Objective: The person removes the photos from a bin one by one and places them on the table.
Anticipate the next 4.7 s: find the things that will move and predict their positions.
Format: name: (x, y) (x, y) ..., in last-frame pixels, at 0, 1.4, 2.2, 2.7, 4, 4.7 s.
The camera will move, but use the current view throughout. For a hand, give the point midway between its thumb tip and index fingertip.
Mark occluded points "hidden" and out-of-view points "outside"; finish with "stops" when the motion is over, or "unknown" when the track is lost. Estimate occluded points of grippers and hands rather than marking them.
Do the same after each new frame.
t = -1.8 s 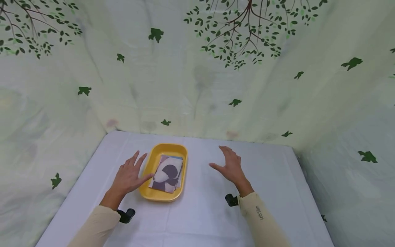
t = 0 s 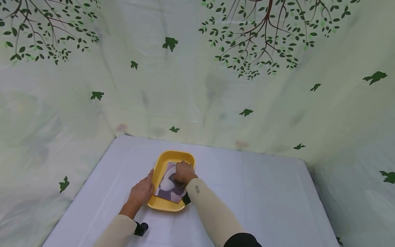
panda photo: (171, 183) (169, 188) (169, 189) (174, 175) (224, 178) (220, 178)
right hand: (170, 174) (164, 170) (164, 170) (172, 155) (219, 160) (213, 161)

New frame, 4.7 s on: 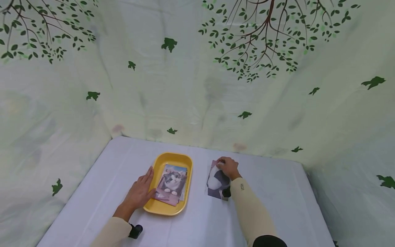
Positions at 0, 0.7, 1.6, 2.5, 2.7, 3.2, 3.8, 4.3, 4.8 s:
gray and white cat photo: (171, 185) (171, 185) (171, 185) (169, 186) (169, 186) (167, 193) (167, 193) (168, 186) (174, 173)
right hand: (211, 163) (210, 160) (170, 164) (164, 172) (164, 174) (162, 177) (159, 180) (162, 172) (171, 158)

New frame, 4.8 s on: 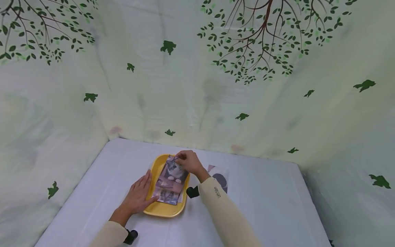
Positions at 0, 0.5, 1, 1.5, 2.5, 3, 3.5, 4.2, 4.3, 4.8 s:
gray and white cat photo: (173, 174) (198, 161) (234, 170) (252, 186) (240, 187) stops
kitten photo with pastel sky: (168, 196) (168, 196) (168, 196) (168, 196) (168, 196) (168, 196) (168, 196) (168, 196) (170, 186) (168, 188)
right hand: (170, 159) (198, 147) (235, 155) (248, 172) (233, 173) (223, 167) (184, 164) (164, 167) (164, 168) (164, 172)

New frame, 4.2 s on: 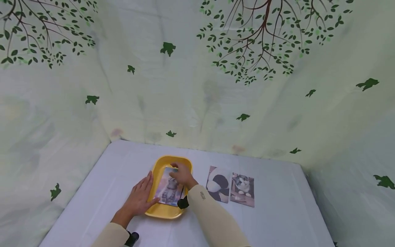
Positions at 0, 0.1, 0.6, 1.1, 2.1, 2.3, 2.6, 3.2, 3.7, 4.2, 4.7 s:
kitten photo with pastel sky: (170, 187) (170, 187) (168, 190) (166, 193) (166, 196) (166, 196) (166, 196) (165, 196) (168, 192) (179, 174) (201, 167)
right hand: (165, 169) (165, 170) (165, 173) (163, 174) (164, 181) (163, 180) (161, 176) (160, 180) (163, 173) (177, 157) (203, 150)

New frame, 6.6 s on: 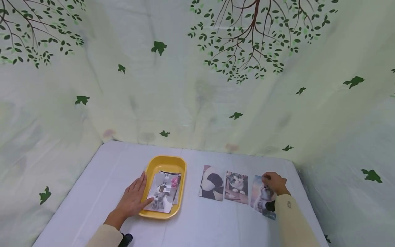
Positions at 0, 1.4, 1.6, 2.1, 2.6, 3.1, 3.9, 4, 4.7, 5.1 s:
right hand: (257, 179) (228, 169) (217, 169) (190, 166) (169, 170) (158, 177) (157, 179) stops

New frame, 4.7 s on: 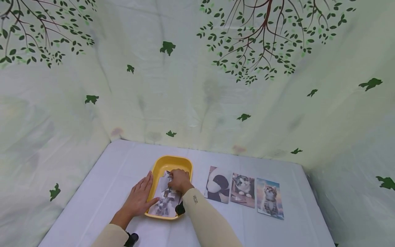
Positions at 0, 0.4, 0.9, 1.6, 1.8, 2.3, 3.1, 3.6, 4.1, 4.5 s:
pale gray kitten photo: (166, 196) (165, 196) (165, 196) (172, 182) (178, 175) (197, 171) (217, 206) (215, 223) stops
right hand: (163, 180) (161, 178) (160, 176) (169, 164) (177, 157) (197, 153) (213, 185) (209, 201) stops

